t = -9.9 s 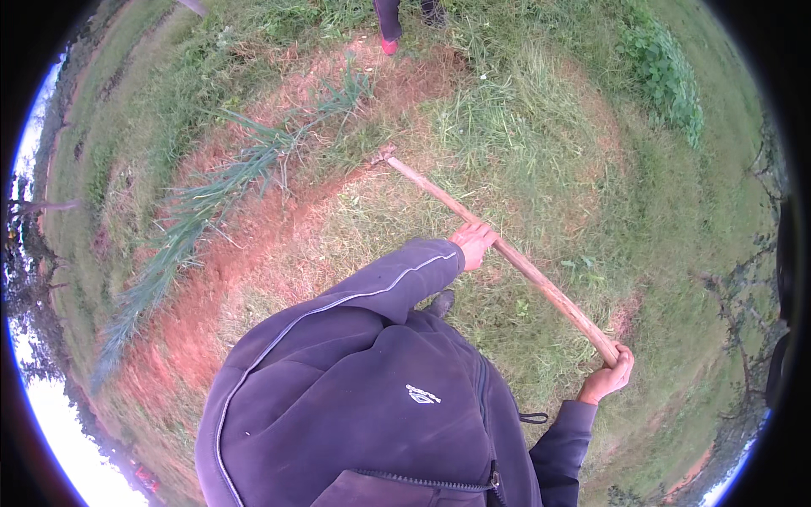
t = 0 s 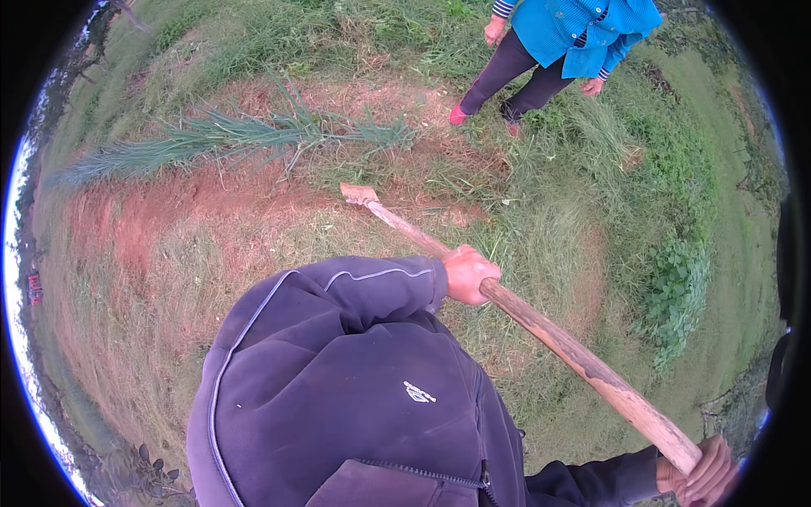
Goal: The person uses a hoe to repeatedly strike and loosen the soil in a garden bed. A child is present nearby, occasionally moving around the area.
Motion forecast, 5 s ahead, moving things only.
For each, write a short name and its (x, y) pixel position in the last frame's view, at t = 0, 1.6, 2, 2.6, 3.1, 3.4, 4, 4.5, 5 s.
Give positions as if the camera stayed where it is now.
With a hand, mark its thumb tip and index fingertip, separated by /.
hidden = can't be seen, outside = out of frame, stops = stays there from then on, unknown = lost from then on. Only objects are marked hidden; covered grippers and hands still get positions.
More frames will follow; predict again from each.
long wooden-handled spade: (497, 294) (536, 159) (496, 261) (315, 250) (266, 304) (241, 295) (227, 257) (235, 243) (313, 242)
left hand: (487, 293)/(482, 284) (542, 211)/(542, 203) (487, 249)/(484, 235) (364, 223)/(360, 230) (336, 268)/(334, 270) (301, 279)/(302, 279) (273, 254)/(272, 255) (280, 235)/(276, 236) (360, 237)/(355, 237)
right hand: (704, 481)/(702, 470) (710, 193)/(743, 273) unknown

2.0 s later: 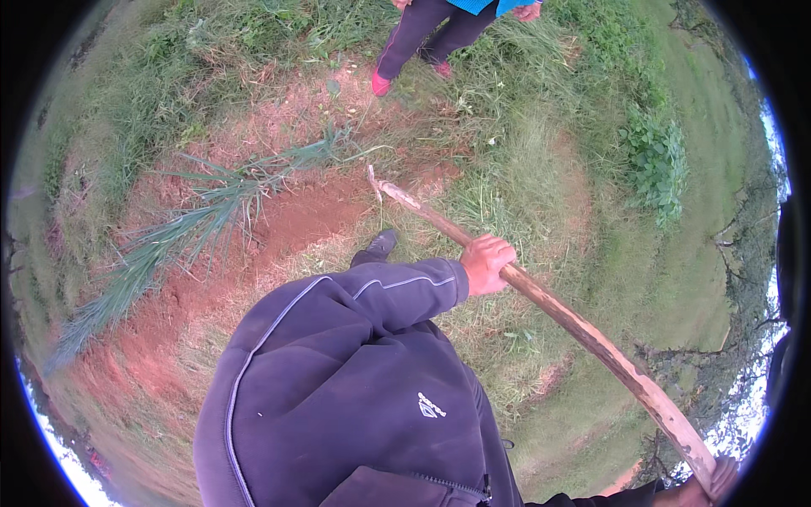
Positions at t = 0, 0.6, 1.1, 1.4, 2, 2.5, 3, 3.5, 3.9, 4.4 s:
long wooden-handled spade: (522, 281) (449, 452) (360, 419) (319, 409) (263, 365) (258, 346) (330, 309) (267, 357) (250, 319) (346, 313)
left hand: (508, 270)/(503, 261) (374, 282)/(370, 284) (367, 322)/(365, 324) (338, 341)/(338, 339) (293, 326)/(292, 328) (286, 307)/(283, 310) (361, 270)/(357, 274) (274, 357)/(273, 358) (263, 310)/(260, 313) (367, 284)/(362, 288)

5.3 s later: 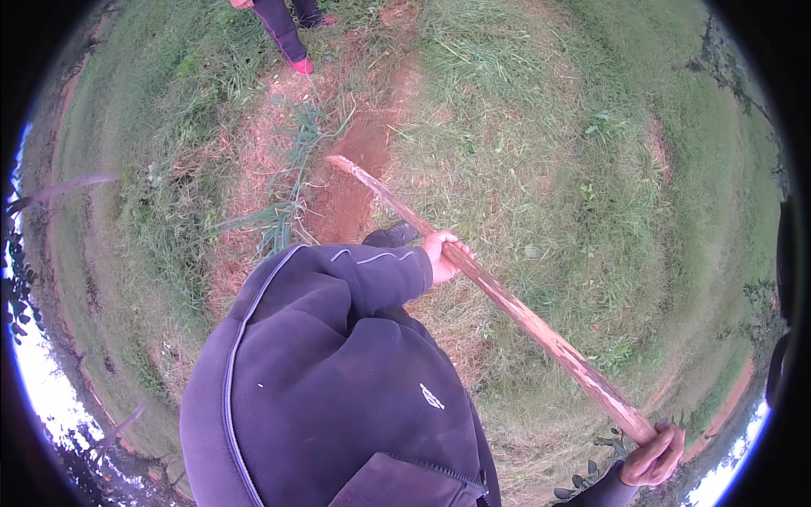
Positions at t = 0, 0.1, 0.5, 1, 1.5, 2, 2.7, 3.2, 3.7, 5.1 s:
long wooden-handled spade: (488, 284) (486, 273) (437, 258) (435, 175) (404, 190) (420, 233) (444, 198) (456, 160) (444, 78) outside
left hand: (454, 238)/(453, 243) (452, 225)/(453, 230) (404, 188)/(399, 195) (398, 153)/(398, 157) (373, 164)/(373, 165) (383, 188)/(381, 191) (401, 172)/(402, 176) (424, 159)/(429, 162) (418, 112)/(420, 116) outside
right hand: (661, 434)/(667, 427) (695, 435)/(702, 429) (648, 462)/(661, 453) (747, 303)/(747, 294) (645, 323)/(667, 299) (620, 453)/(617, 425) (734, 332)/(737, 321) unknown

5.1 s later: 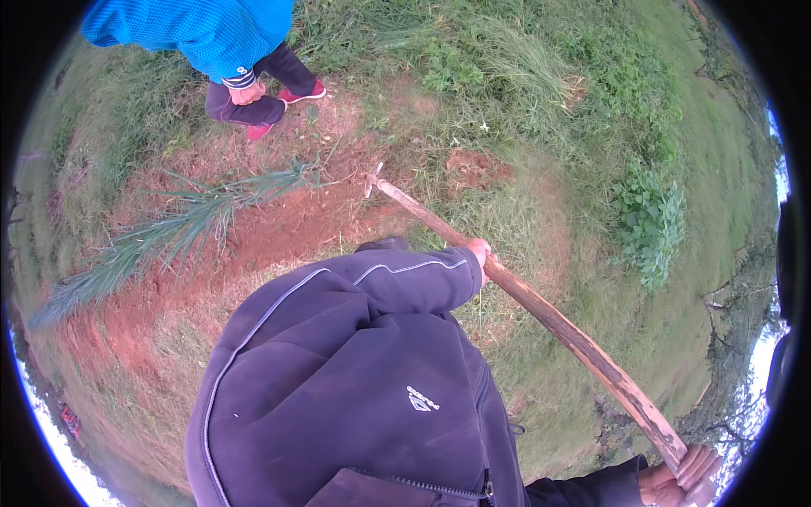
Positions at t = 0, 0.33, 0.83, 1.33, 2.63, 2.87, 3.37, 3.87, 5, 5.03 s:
long wooden-handled spade: (517, 289) (497, 278) (570, 298) (549, 309) (387, 395) (381, 387) (542, 292) (435, 281) (374, 312) (376, 308)
left hand: (487, 246)/(484, 248) (427, 219)/(425, 222) (535, 257)/(537, 259) (512, 263)/(514, 270) (372, 321)/(372, 321) (341, 307)/(340, 309) (512, 263)/(510, 262) (418, 250)/(420, 250) (359, 295)/(361, 293) (359, 295)/(361, 292)
right hand: (698, 475)/(695, 475) (652, 393)/(650, 395) (693, 450)/(699, 445) (701, 464)/(699, 461) outside outside unknown

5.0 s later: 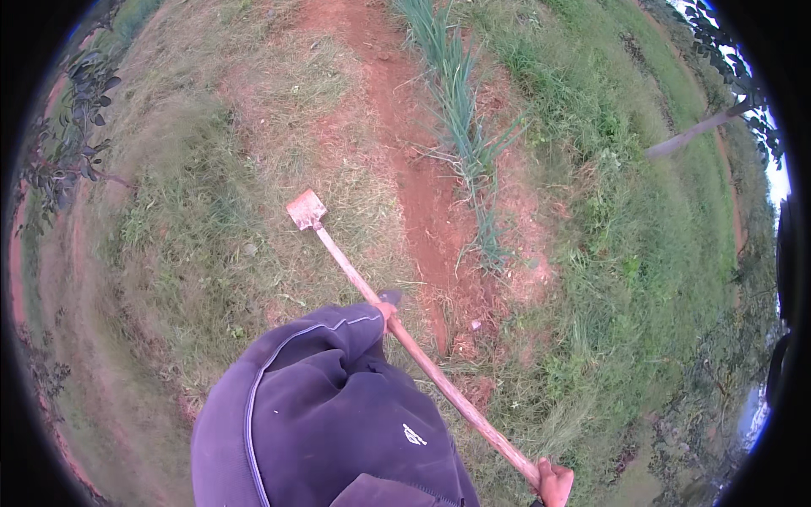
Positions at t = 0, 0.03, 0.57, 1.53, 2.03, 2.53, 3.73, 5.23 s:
long wooden-handled spade: (412, 347) (414, 348) (412, 299) (415, 241) (354, 57) outside outside outside
left hand: (397, 315)/(395, 314) (397, 315)/(395, 314) (386, 260)/(385, 263) (431, 248)/(427, 251) (320, 84)/(319, 89) (288, 74)/(300, 75) outside outside
right hand: (542, 466)/(546, 468) (545, 462)/(550, 464) (580, 422)/(576, 421) (564, 430)/(566, 432) outside outside outside outside

